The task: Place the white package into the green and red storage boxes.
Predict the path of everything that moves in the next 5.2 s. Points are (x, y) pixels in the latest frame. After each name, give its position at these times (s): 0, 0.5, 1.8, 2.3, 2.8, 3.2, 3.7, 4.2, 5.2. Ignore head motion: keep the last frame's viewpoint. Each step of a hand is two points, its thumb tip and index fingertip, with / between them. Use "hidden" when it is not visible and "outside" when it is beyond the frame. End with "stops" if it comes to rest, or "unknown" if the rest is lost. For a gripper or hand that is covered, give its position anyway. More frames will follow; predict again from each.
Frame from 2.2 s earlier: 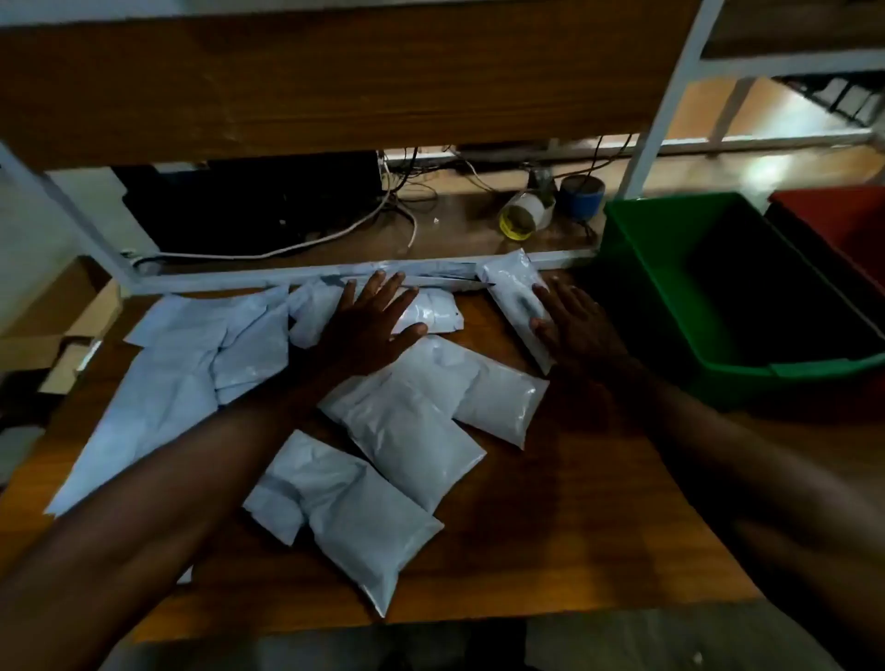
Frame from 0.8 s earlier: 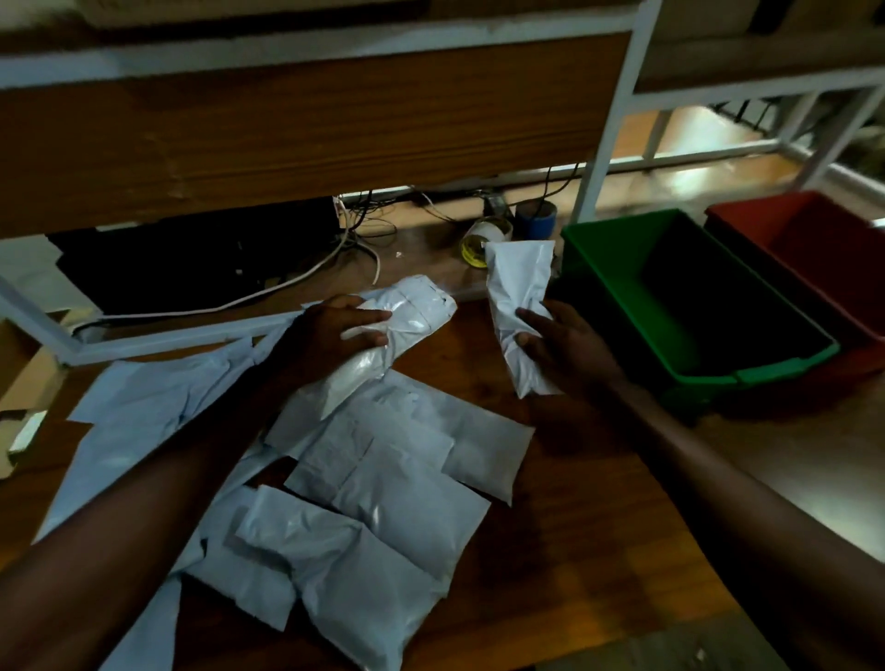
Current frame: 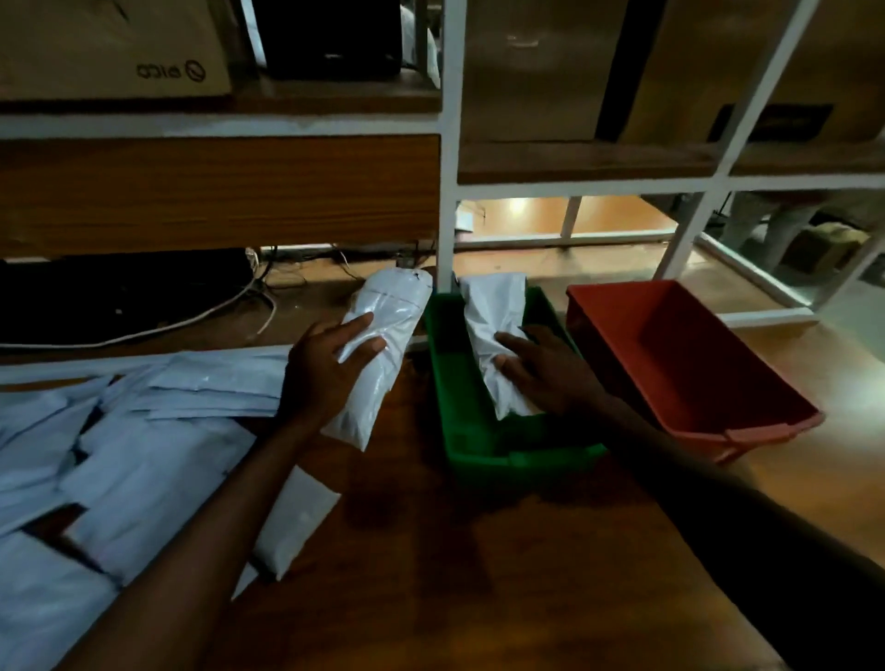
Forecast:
white package: (498, 339) (463, 369) (473, 382) stops
white package: (376, 353) (365, 362) (515, 385) (521, 389) (521, 388) (516, 377) stops
white package: (295, 516) (295, 516) (295, 516) (295, 516) (295, 516) (295, 516) (295, 516) (279, 501) (305, 451)
white package: (152, 505) (152, 505) (152, 505) (152, 505) (152, 505) (152, 505) (152, 505) (165, 572) (151, 511)
left hand: (380, 342)/(370, 317) (365, 354)/(353, 328) (501, 351)/(498, 341) (548, 383)/(516, 347) (545, 385)/(516, 347) (489, 424)/(453, 362) (181, 669)/(140, 593) (176, 559)/(130, 521) (156, 524)/(156, 487)
right hand: (500, 361)/(501, 335) (452, 398)/(456, 365) (587, 430)/(572, 390) (578, 430)/(572, 387) (578, 431)/(570, 398) (543, 442)/(529, 394) (313, 559)/(303, 503) (247, 505)/(243, 460) (316, 472)/(308, 447)

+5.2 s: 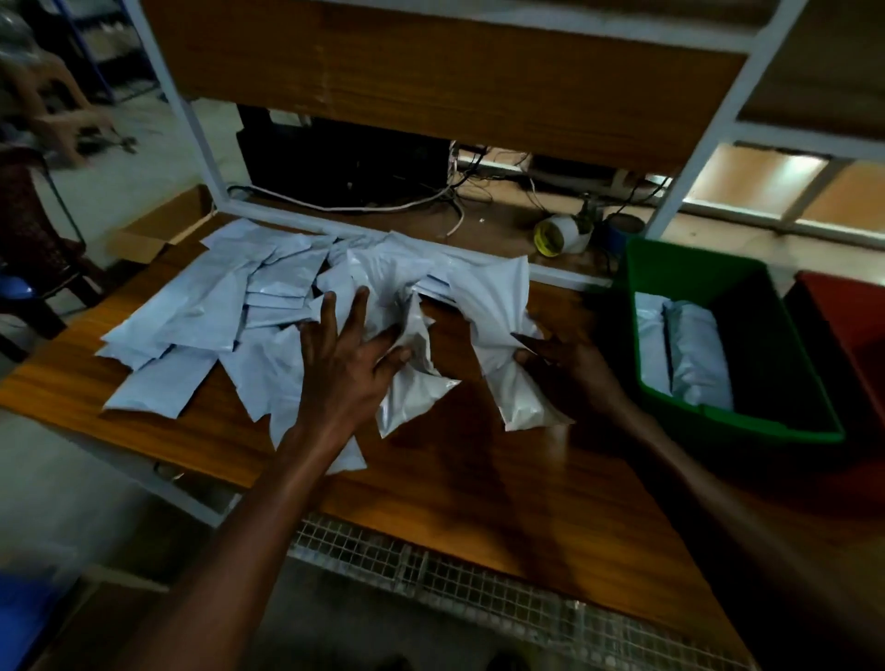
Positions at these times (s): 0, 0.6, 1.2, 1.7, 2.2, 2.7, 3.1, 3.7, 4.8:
white package: (505, 339) outside (851, 384) (827, 392) (836, 416) stops
white package: (398, 339) (749, 368) (817, 333) (782, 329) outside outside (861, 382) outside hidden
left hand: (405, 348)/(400, 323) (788, 393)/(747, 353) (846, 353)/(822, 317) (813, 342)/(786, 307) outside outside outside outside (510, 590)/(458, 508)
right hand: (518, 357)/(512, 336) outside (868, 384)/(853, 391) (812, 394)/(786, 367) outside outside outside outside (618, 503)/(597, 439)

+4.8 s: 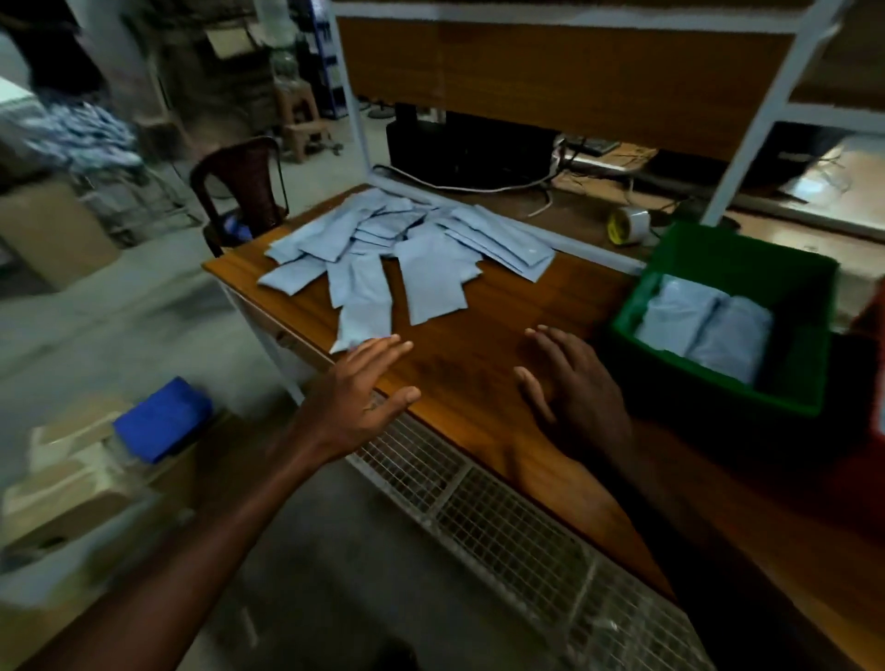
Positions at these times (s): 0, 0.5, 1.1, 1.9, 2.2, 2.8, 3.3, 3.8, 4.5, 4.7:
white package: (431, 274) (431, 274) (428, 274) (554, 256) (746, 317) (698, 309) (676, 317) (680, 319) (678, 307) (678, 307)
white package: (364, 304) (364, 304) (365, 296) (437, 244) (544, 247) (593, 225) (628, 209) (647, 226) (777, 311) (753, 333)
left hand: (417, 387)/(409, 343) (357, 314)/(357, 295) (369, 313)/(376, 303) (431, 272)/(441, 262) (540, 287)/(549, 266) unknown
right hand: (520, 369)/(531, 333) (428, 294)/(441, 275) (429, 294)/(432, 287) (549, 284)/(557, 262) (738, 348)/(748, 324) (700, 305)/(701, 300) (662, 308)/(704, 281) (651, 301)/(675, 294) (761, 362)/(765, 361) (750, 370)/(754, 369)

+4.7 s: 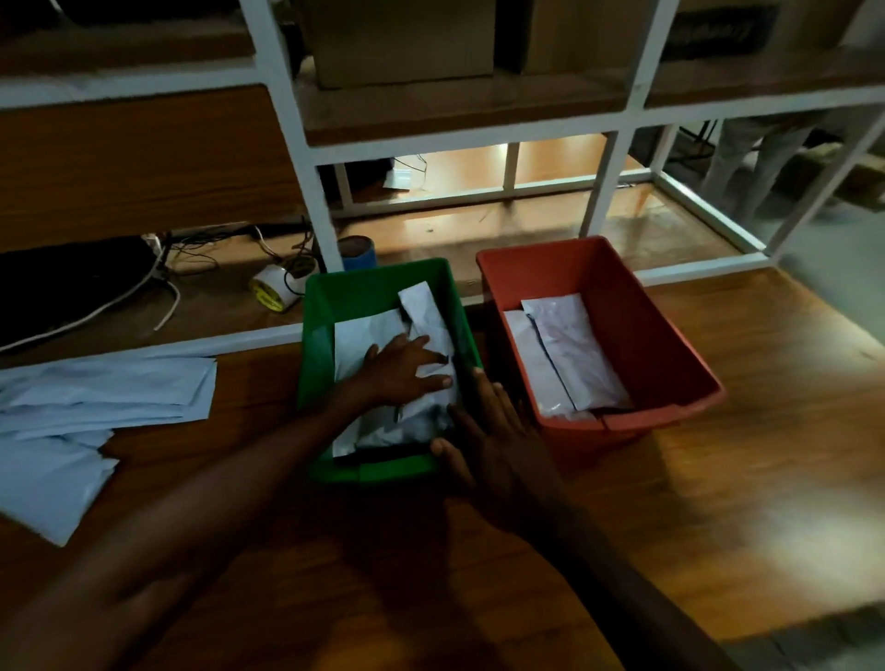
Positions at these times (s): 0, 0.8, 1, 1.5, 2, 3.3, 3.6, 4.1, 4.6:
white package: (53, 484) (53, 484) (53, 484) (53, 484) (53, 484) (48, 500) (71, 488) (56, 497) (22, 494)
left hand: (451, 380)/(445, 359) (452, 375)/(434, 327) (413, 414)/(404, 343) outside/(58, 630) outside outside outside outside outside
right hand: (436, 438)/(443, 411) (433, 440)/(442, 402) (425, 451)/(448, 403) (210, 656)/(237, 545) outside (4, 546)/(16, 483) (135, 536)/(90, 520) (44, 526)/(42, 491) (11, 532)/(19, 486)

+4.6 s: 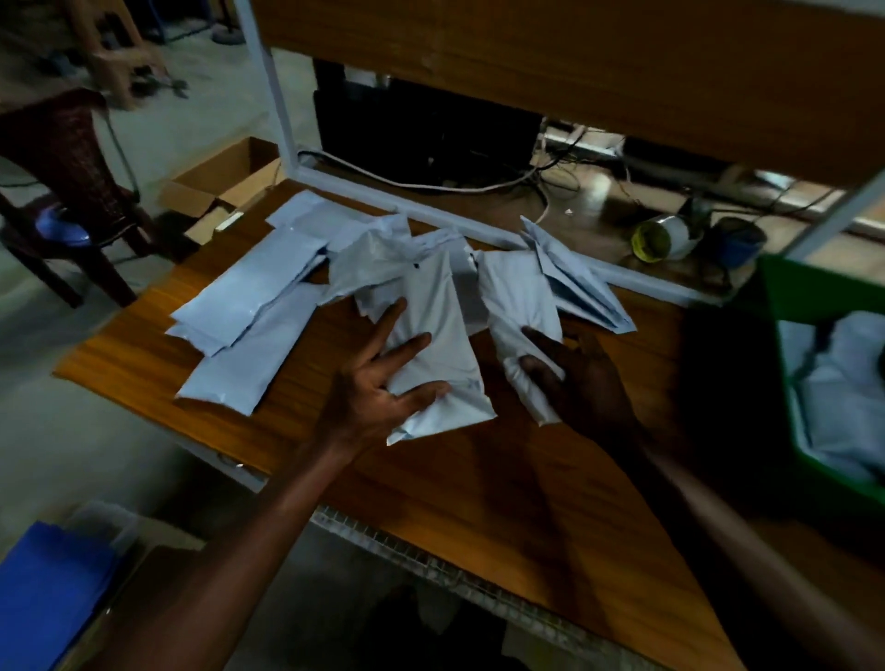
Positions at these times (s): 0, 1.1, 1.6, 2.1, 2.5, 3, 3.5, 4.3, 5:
white package: (523, 329) outside outside outside outside outside stops
white package: (436, 346) outside outside outside outside outside outside stops
left hand: (440, 385)/(424, 336) outside unknown
right hand: (526, 358)/(526, 322) outside outside outside outside outside outside outside (543, 486)/(542, 420)

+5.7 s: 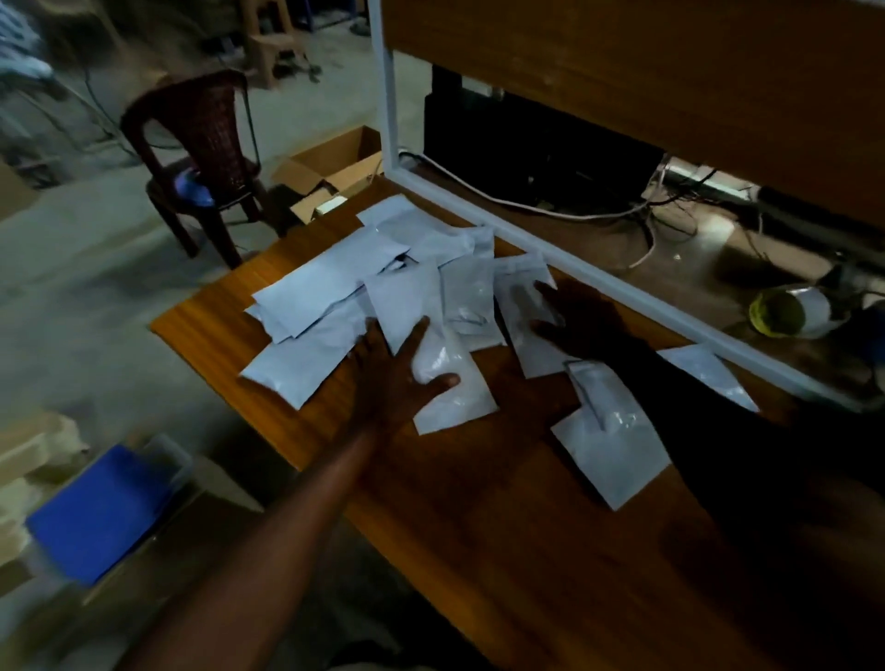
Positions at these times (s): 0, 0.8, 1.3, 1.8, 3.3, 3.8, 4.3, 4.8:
white package: (532, 311) (592, 301) outside outside outside stops
white package: (431, 346) (435, 325) (867, 595) outside outside outside outside outside
left hand: (457, 374)/(421, 314) (456, 376)/(427, 300) outside/(841, 538) outside outside outside outside outside/(869, 558)
right hand: (530, 316)/(540, 279) (597, 323)/(602, 296) outside outside outside outside outside outside

